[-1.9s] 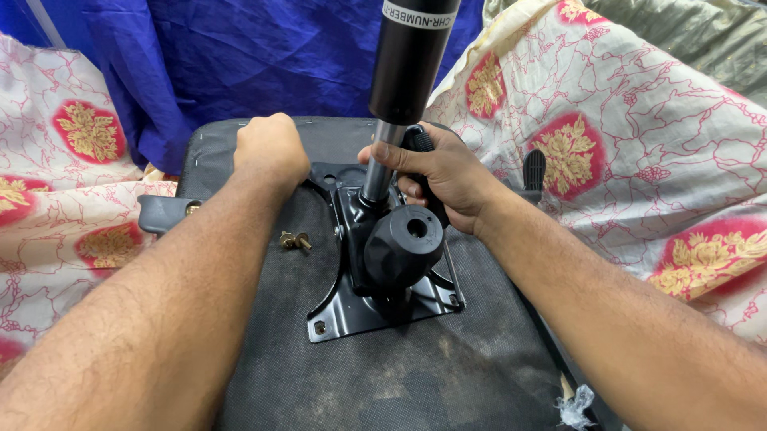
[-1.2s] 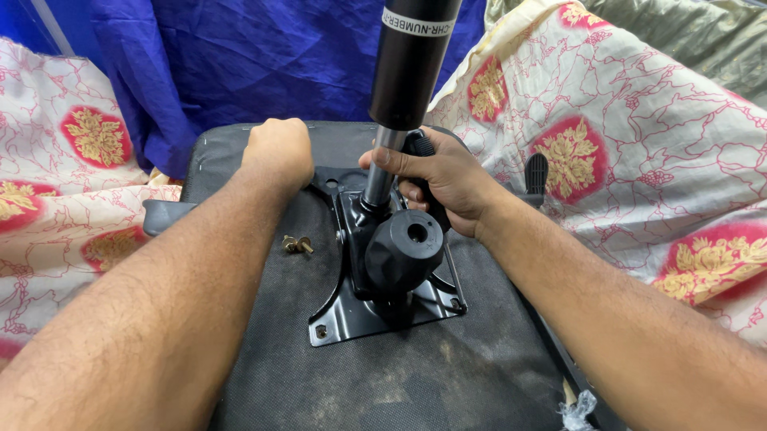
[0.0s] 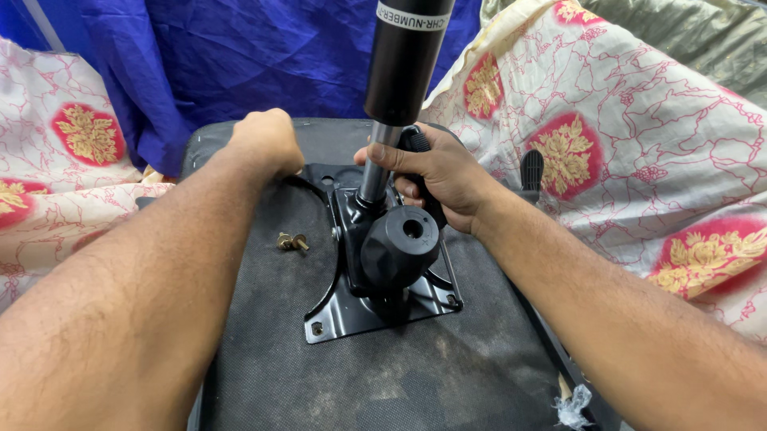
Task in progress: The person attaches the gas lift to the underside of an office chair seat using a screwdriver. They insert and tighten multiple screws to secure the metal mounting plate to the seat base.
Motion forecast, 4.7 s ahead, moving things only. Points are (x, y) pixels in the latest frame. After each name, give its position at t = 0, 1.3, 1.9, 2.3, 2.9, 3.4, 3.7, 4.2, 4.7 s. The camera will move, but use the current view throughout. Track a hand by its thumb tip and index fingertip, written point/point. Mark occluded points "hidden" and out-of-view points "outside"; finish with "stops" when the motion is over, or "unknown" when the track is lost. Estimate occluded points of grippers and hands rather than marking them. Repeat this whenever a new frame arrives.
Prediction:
left hand: (294, 168)/(280, 148) (297, 165)/(285, 146) (291, 166)/(279, 146) (300, 167)/(304, 152) (300, 165)/(286, 144) (293, 160)/(282, 143) (290, 161)/(278, 140) (292, 168)/(282, 148) (292, 166)/(275, 143)

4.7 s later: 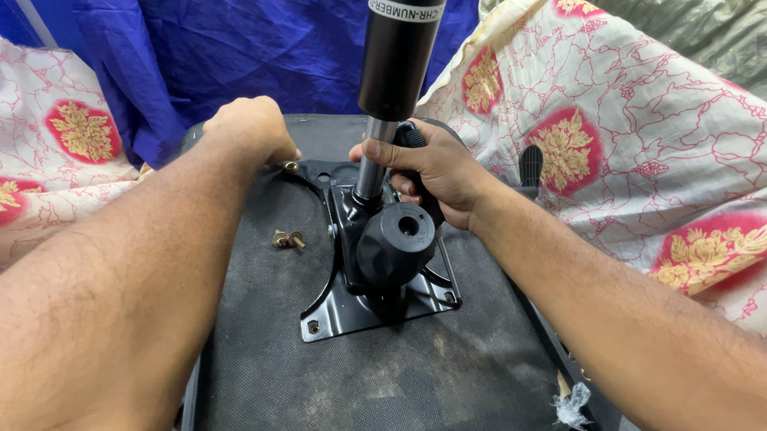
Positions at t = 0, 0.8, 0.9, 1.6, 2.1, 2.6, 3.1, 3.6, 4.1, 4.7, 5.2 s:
black-handled screwdriver: (418, 176) hidden hidden (287, 70) (281, 70) (280, 71) (280, 62) (288, 67) (294, 61) (292, 60) (266, 58)
left hand: (287, 162)/(270, 138) (344, 85)/(348, 65) (338, 91)/(342, 73) (283, 129)/(291, 128) (284, 129)/(292, 132) (295, 122)/(287, 115) (297, 95)/(286, 87) (306, 88)/(299, 73) (317, 86)/(307, 71) (308, 82)/(295, 70) (298, 89)/(290, 81)

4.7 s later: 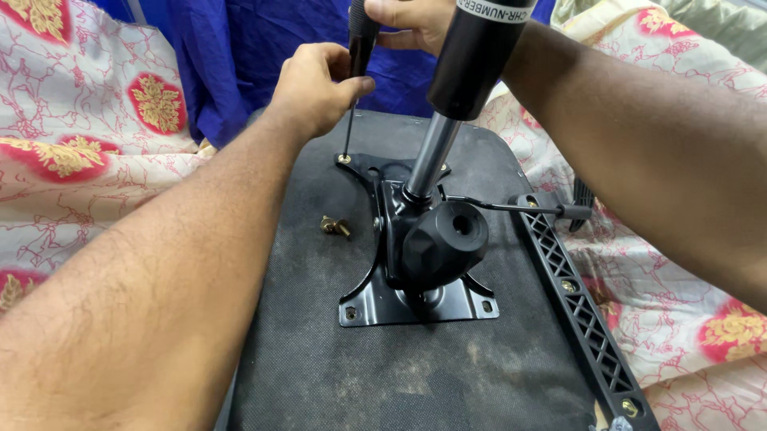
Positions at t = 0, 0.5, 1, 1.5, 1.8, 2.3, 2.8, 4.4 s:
black-handled screwdriver: (360, 62) (336, 58) (335, 60) (335, 64) (344, 67) (347, 62) (363, 62) (334, 57)
left hand: (370, 84)/(358, 72) (360, 89)/(353, 81) (354, 87)/(348, 75) (361, 89)/(354, 87) (365, 88)/(358, 79) (366, 83)/(352, 81) (374, 79)/(362, 77) (367, 24)/(356, 38)
right hand: (363, 4)/outside (348, 22)/outside (350, 21)/(323, 2) (342, 20)/(330, 11) (344, 26)/(366, 34) (347, 14)/outside (368, 12)/outside unknown

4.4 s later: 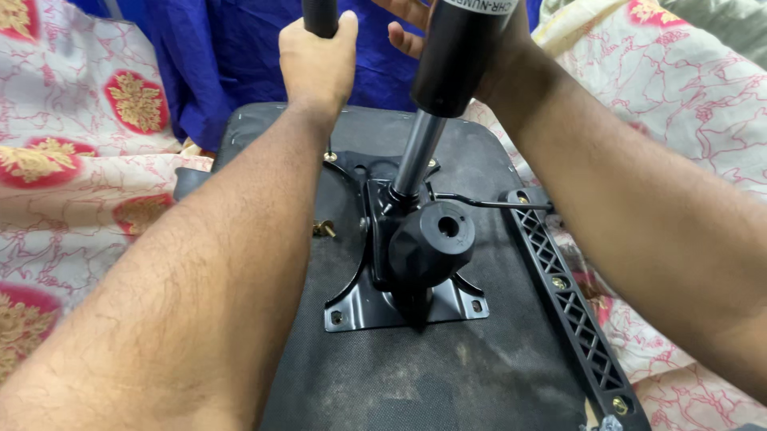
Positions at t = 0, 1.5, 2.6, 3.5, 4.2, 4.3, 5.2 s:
black-handled screwdriver: (322, 54) (330, 32) (348, 50) (321, 62) (317, 59) (311, 67) (311, 51)
left hand: (356, 20)/(345, 34) (348, 3)/(334, 14) outside/(349, 33) outside/(331, 42) (313, 9)/(324, 38) (311, 13)/(316, 37) outside/(327, 11)

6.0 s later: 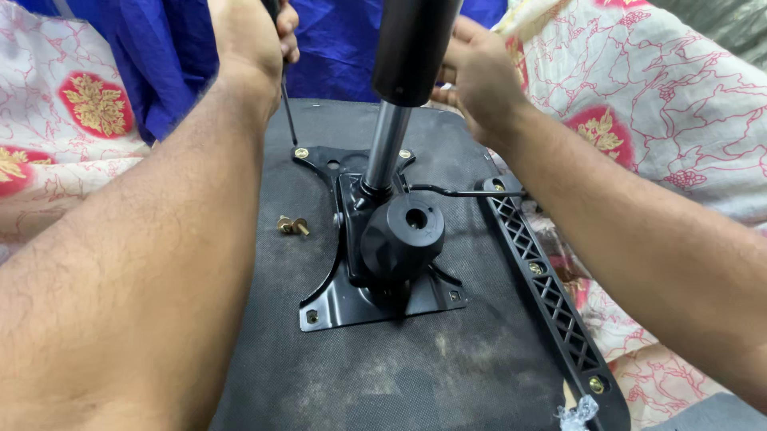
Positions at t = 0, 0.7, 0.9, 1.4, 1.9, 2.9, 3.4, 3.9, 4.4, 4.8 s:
black-handled screwdriver: (273, 42) (193, 191) (235, 255) (333, 360) (461, 381) (506, 296) (509, 295) (514, 291) (541, 315) (442, 265)
brass screw with washer: (285, 225) (285, 225) (285, 225) (285, 225) (285, 225) (285, 225) (295, 237) (321, 308) (325, 318) (316, 314)
left hand: outside/(270, 8) (19, 79)/(195, 123) (115, 173)/(239, 165) (270, 299)/(349, 270) (480, 382)/(448, 338) (283, 273)/(277, 243) (292, 255)/(292, 246) (315, 324)/(317, 324) (312, 337)/(304, 323) (314, 347)/(305, 322)
right hand: (426, 39)/(414, 58) (411, 150)/(410, 145) (461, 210)/(449, 200) (439, 391)/(424, 343) (473, 427)/(449, 368) (479, 318)/(466, 296) (479, 309)/(467, 295) (482, 306)/(470, 292) (532, 279)/(503, 276) (469, 268)/(509, 169)

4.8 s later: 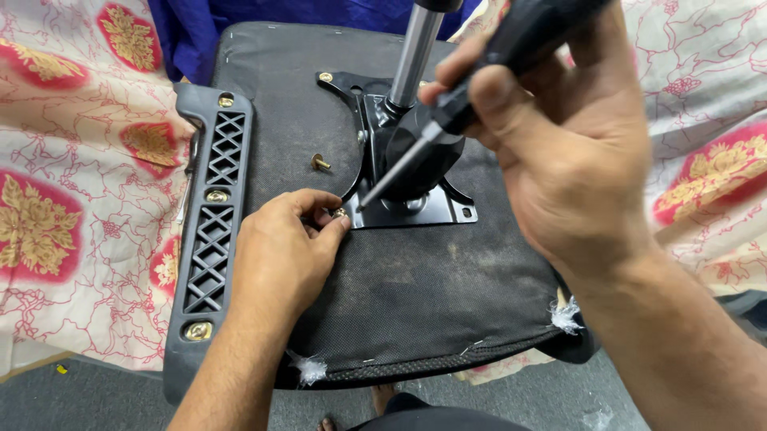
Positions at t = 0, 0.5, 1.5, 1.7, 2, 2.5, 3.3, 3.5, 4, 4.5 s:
black-handled screwdriver: (473, 93) (374, 83) (367, 87) (366, 90) (356, 94) (356, 91) (354, 95) (359, 97) (342, 95) (362, 95)
brass screw with washer: (339, 214) (337, 213) (332, 212) (332, 212) (331, 212) (329, 204) stops
right hand: (498, 80)/(534, 4) (357, 103)/outside (354, 113)/outside (360, 97)/outside (345, 89)/outside (350, 67)/outside (356, 62)/outside (350, 65)/outside (343, 58)/outside (355, 65)/outside

